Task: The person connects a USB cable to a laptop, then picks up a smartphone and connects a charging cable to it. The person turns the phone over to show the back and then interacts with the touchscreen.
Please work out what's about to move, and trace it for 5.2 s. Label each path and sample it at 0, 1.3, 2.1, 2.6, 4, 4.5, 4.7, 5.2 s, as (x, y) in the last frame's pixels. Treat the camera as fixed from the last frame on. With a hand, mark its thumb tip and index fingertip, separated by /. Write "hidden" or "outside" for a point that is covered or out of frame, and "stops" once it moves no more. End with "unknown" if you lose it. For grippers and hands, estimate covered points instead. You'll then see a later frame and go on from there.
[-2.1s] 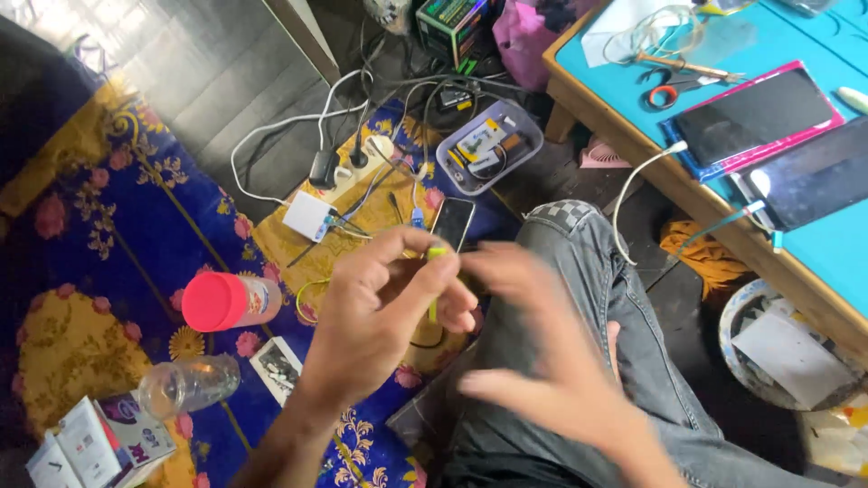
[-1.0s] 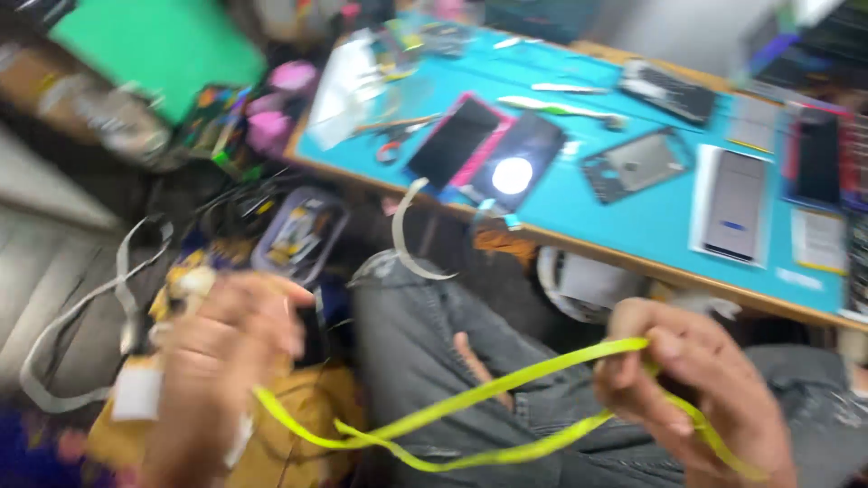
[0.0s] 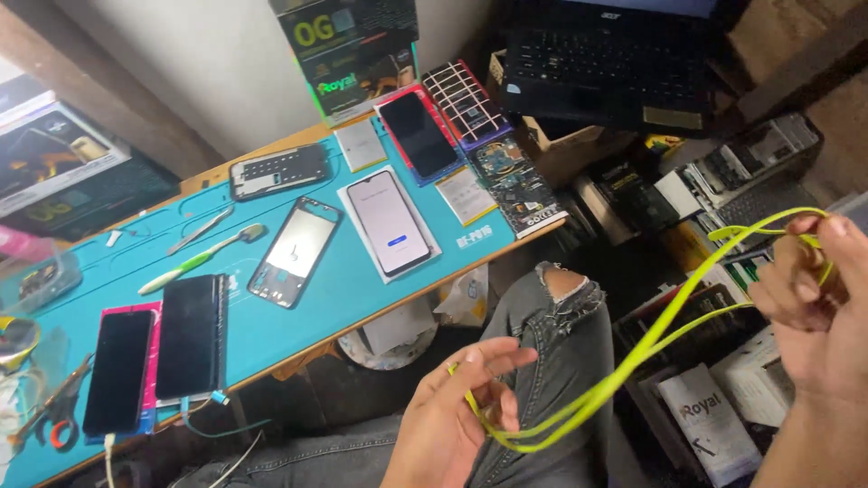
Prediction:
yellow-green flat USB cable: (651, 342) (608, 351) (636, 231) (594, 250) (560, 148) (547, 152) stops
left hand: (475, 353)/(514, 348) (481, 359)/(446, 348) (479, 260)/(508, 245) (579, 136)/(614, 133) (485, 65)/(495, 72) (475, 75)/(485, 83) (473, 77)/(488, 86) (480, 64)/(489, 81)
right hand: (824, 224)/(791, 240) (627, 253)/(600, 280) (733, 232)/(736, 232) (669, 244)/(636, 251) (688, 135)/(726, 120) (688, 126)/(714, 112) stops

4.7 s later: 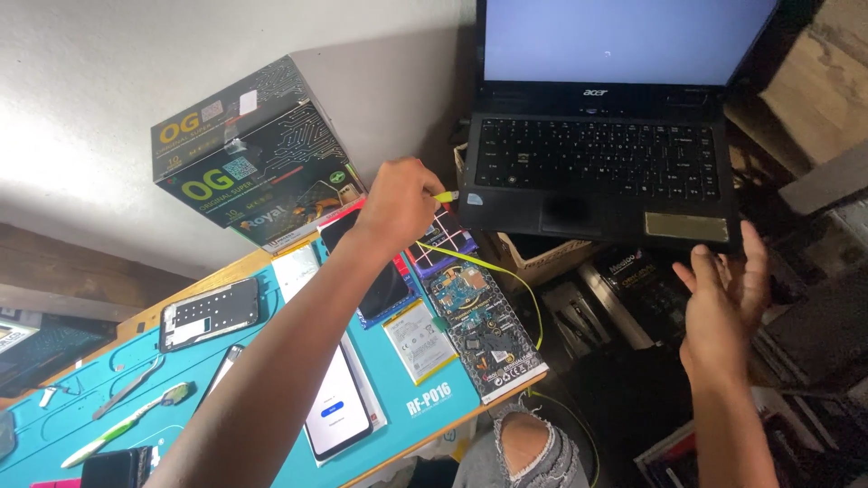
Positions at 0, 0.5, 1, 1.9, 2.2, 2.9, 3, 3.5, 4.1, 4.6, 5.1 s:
yellow-green flat USB cable: (519, 281) (515, 279) (512, 276) (507, 275) (480, 263) stops
left hand: (424, 194)/(445, 200) (432, 178)/(447, 192) (442, 178)/(454, 183) (417, 185)/(429, 188) (412, 148)/(408, 173) (392, 275)/(398, 250) (373, 309)/(382, 289) outside outside outside outside
right hand: (704, 252)/(742, 222) (703, 251)/(739, 220) (703, 253)/(741, 223) (697, 256)/(759, 232) (688, 282)/(745, 263) (668, 354)/(705, 330) (650, 361)/(671, 335) (559, 365)/(553, 359) (354, 471)/(351, 448) (343, 450)/(346, 428) (356, 441)/(356, 413)

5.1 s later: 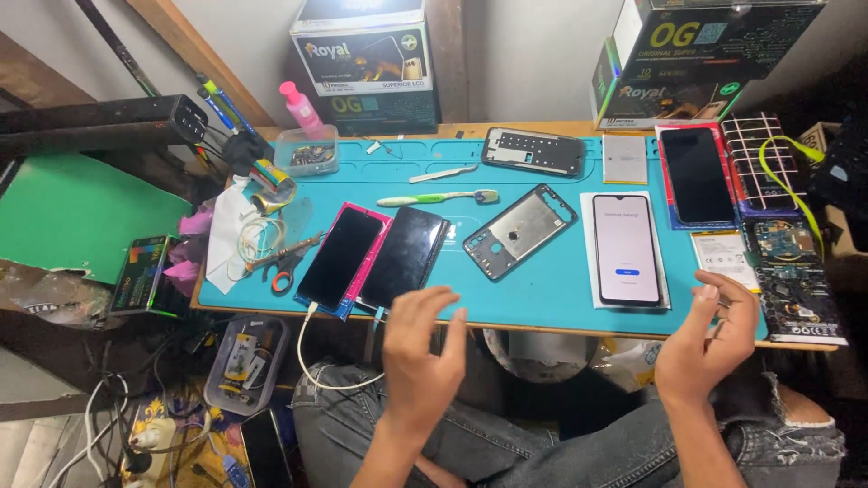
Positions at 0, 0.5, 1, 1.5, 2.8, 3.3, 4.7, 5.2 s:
black smartphone with colourful home screen: (406, 256) (406, 256) (406, 256) (406, 256) (406, 256) (409, 244) (400, 237) (398, 237)
left hand: (460, 311)/(458, 296) (416, 292)/(385, 254) (461, 327)/(451, 307) (470, 343)/(468, 317) (473, 339)/(466, 312) (416, 273)/(379, 238) (419, 250)/(383, 208) (409, 256)/(369, 203)
right hand: (715, 290)/(702, 274) (714, 287)/(703, 274) (709, 288)/(697, 272) (710, 290)/(697, 277) (709, 291)/(700, 276) (686, 300)/(679, 281) (430, 207)/(407, 208) (420, 235)/(413, 211)

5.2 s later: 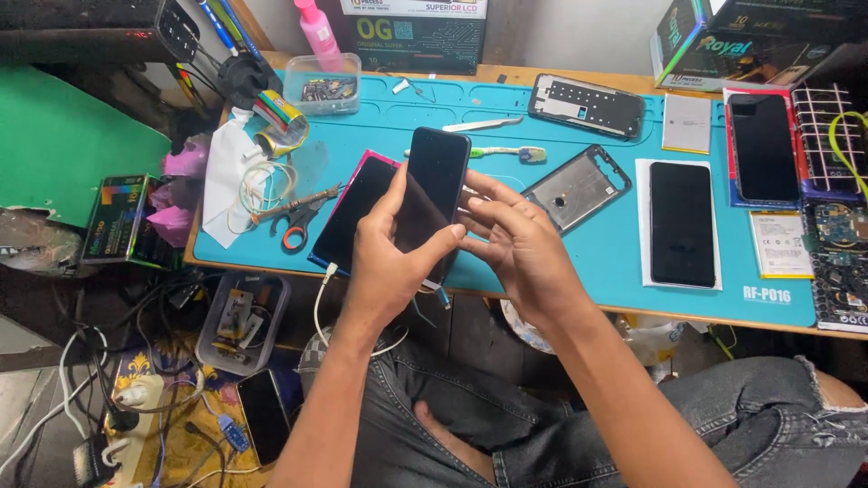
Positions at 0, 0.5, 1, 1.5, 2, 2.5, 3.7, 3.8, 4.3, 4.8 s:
black smartphone with colourful home screen: (433, 201) (438, 200) (439, 200) (439, 202) (439, 202) (435, 202) (421, 209) (426, 209) (446, 204) (460, 209)
charging cable with blue plugs: (425, 296) (426, 298) (425, 300) (426, 300) (431, 300) (441, 297) (409, 312) (423, 312) (456, 304) (468, 291)
left hand: (466, 228)/(414, 159) (474, 233)/(422, 162) (472, 235)/(419, 163) (475, 237)/(423, 163) (465, 237)/(406, 163) (460, 234)/(399, 162) (416, 227)/(443, 204) (430, 230)/(442, 183) (476, 236)/(422, 160) (468, 244)/(423, 164)
right hand: (477, 203)/(461, 173) (473, 212)/(467, 174) (470, 212)/(463, 175) (470, 214)/(463, 178) (477, 216)/(467, 182) (478, 210)/(465, 180) (456, 201)/(440, 160) (449, 206)/(439, 162) (485, 200)/(467, 171) (502, 183)/(483, 163)

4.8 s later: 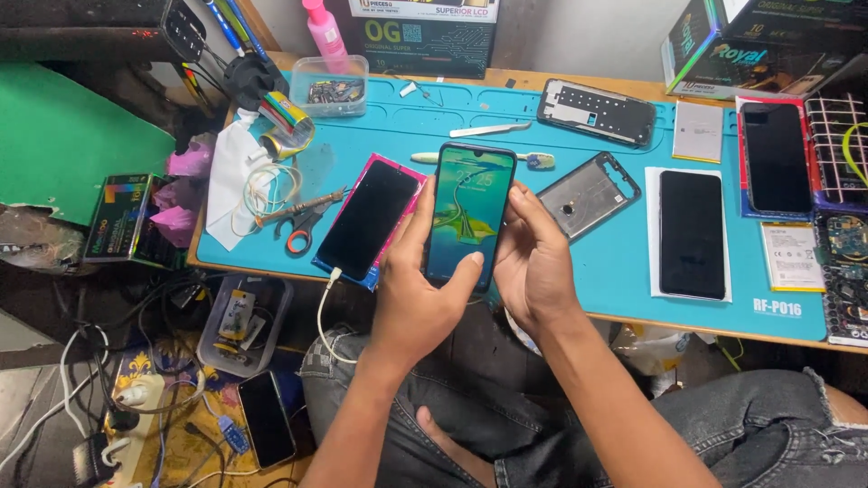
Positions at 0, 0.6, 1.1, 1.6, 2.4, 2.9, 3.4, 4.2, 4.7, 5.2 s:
black smartphone with colourful home screen: (469, 217) (458, 223) (464, 219) (471, 218) (501, 210) (501, 211) (498, 211) (496, 214) (489, 218) (485, 219)
charging cable with blue plugs: (477, 302) (449, 309) (450, 302) (448, 303) (452, 285) (445, 290) (446, 289) (445, 293) (444, 299) (443, 301)
left hand: (477, 254)/(432, 171) (440, 208)/(440, 186) (438, 223)/(446, 198) (440, 232)/(441, 205) (441, 289)/(442, 281) (430, 292)/(434, 284) (440, 298)/(441, 288) (433, 295)/(438, 284) (431, 294)/(435, 282) (429, 293)/(423, 260)
right hand: (512, 191)/(493, 170) (503, 194)/(487, 176) (510, 193)/(495, 177) (517, 205)/(500, 181) (559, 202)/(520, 184) (561, 208)/(521, 188) (557, 208)/(520, 189) (550, 207)/(516, 187) (541, 210)/(511, 191) (539, 211)/(510, 191)

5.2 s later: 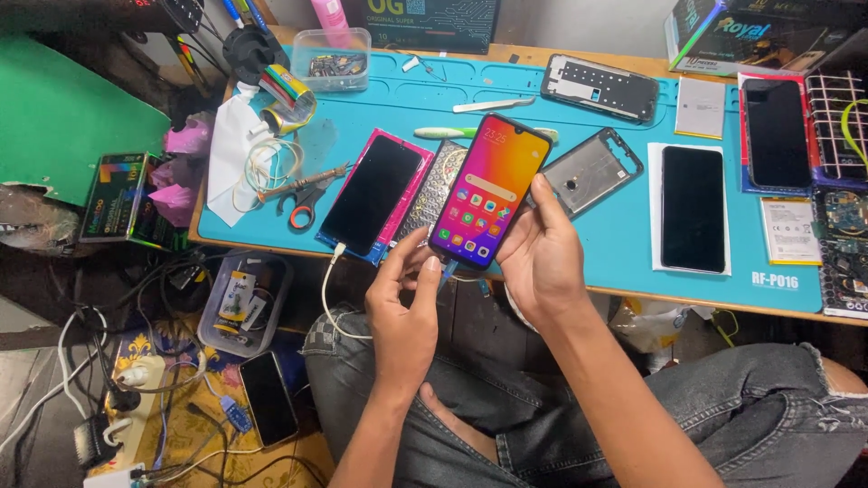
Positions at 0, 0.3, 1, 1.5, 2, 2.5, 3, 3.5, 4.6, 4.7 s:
black smartphone with colourful home screen: (490, 191) (487, 189) (503, 191) (531, 206) (546, 218) (601, 196) (568, 210) (558, 213) (542, 214) (540, 214)
charging cable with blue plugs: (449, 271) (449, 270) (470, 275) (491, 290) (497, 294) (501, 299) (503, 288) (501, 289) (488, 299) (501, 306)
left hand: (435, 262)/(429, 231) (437, 260)/(429, 223) (467, 271)/(477, 269) (485, 287)/(496, 295) (493, 299)/(503, 305) (496, 304)/(508, 302) (500, 294)/(514, 295) (499, 293)/(512, 296) (466, 272)/(462, 235) (487, 280)/(462, 231)
right hand: (544, 182)/(515, 164) (540, 184)/(508, 164) (559, 180)/(498, 155) (586, 188)/(509, 171) (613, 195)/(531, 171) (680, 177)/(599, 145) (640, 195)/(565, 161) (627, 194)/(549, 165) (605, 193)/(519, 171) (603, 193)/(517, 173)

